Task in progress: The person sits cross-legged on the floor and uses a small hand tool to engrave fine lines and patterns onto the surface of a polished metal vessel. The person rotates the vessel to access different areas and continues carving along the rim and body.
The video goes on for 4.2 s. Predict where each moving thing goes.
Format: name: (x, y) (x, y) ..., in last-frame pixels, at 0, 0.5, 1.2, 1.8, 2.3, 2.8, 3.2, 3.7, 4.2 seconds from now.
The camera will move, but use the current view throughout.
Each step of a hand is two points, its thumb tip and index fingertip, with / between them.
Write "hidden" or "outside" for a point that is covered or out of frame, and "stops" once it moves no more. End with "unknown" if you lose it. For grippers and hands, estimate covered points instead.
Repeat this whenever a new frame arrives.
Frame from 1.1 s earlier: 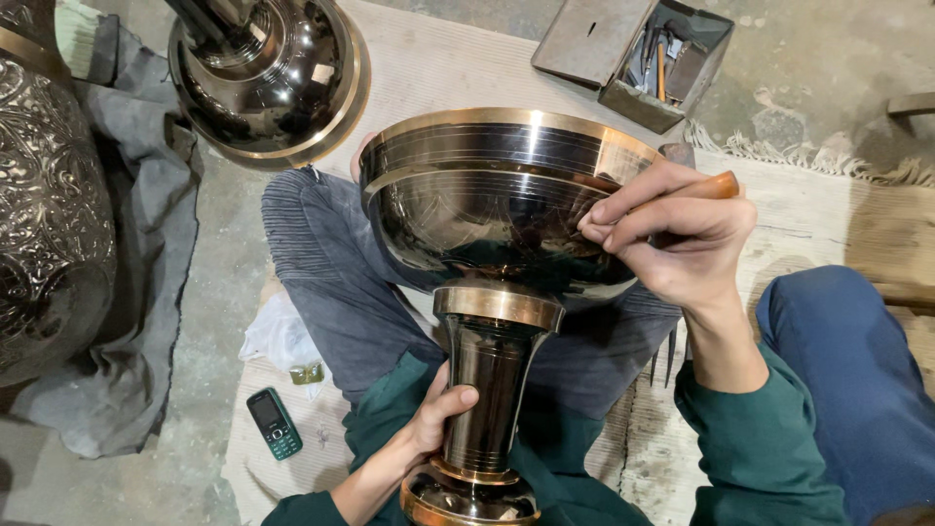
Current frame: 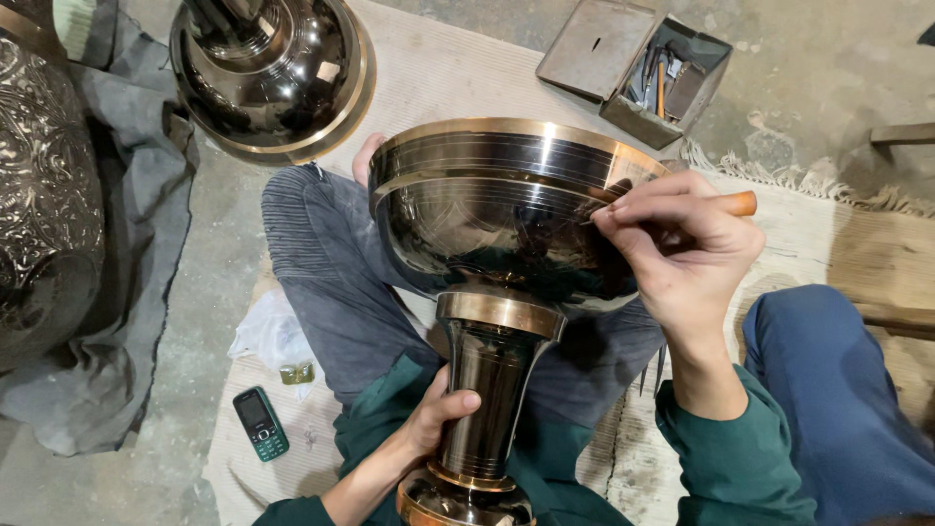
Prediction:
dark polished metal vessel with brass rim: (504, 269) (504, 270) (507, 273) (510, 275) (512, 277) (514, 278) (515, 283) (518, 284) (523, 286)
engraving tool with orange wooden handle: (679, 209) (680, 213) (687, 213) (689, 218) (690, 229) (690, 239) (645, 275) (642, 276) (637, 280)
left hand: (474, 396)/(498, 369) (474, 400)/(500, 374) (475, 402)/(503, 376) (475, 402)/(502, 377) (475, 403)/(505, 380) stops
right hand: (608, 217)/(621, 220) (607, 216)/(617, 223) (609, 224)/(621, 241) (619, 235)/(630, 252) (633, 253)/(634, 260) (617, 229)/(633, 230) (586, 238)/(608, 240) (589, 233)/(601, 239) (585, 234)/(593, 247)

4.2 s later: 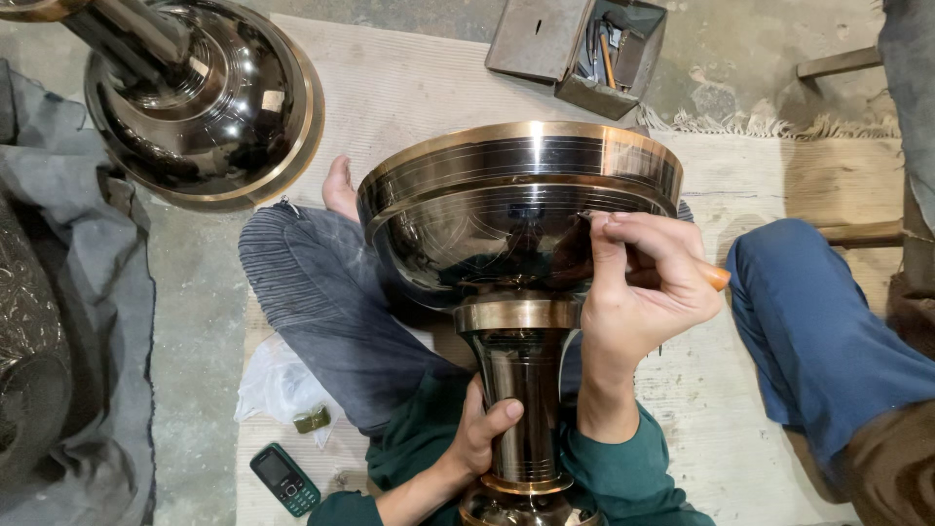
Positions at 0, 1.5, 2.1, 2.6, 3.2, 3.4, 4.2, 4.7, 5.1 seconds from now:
dark polished metal vessel with brass rim: (519, 278) (520, 275) (520, 275) (523, 270) (539, 260) (545, 251) (543, 272) (550, 263) (554, 254)
engraving tool with orange wooden handle: (657, 248) (641, 262) (637, 267) (673, 255) (759, 255) (751, 236) (740, 169) (701, 180) (683, 172)
left hand: (515, 407)/(528, 374) (522, 404)/(535, 369) (522, 406)/(535, 370) (513, 396)/(533, 368) (527, 380)/(547, 369) (529, 374)/(540, 354) (524, 405)/(556, 378) (544, 404)/(564, 369) (548, 400)/(566, 358)
right hand: (595, 214)/(608, 225) (580, 228)/(584, 245) (572, 232)/(575, 248) (615, 236)/(628, 247) (723, 222)/(727, 218) (717, 206)/(721, 198) (678, 167)/(682, 162) (626, 194)/(644, 164) (606, 182)/(616, 171)

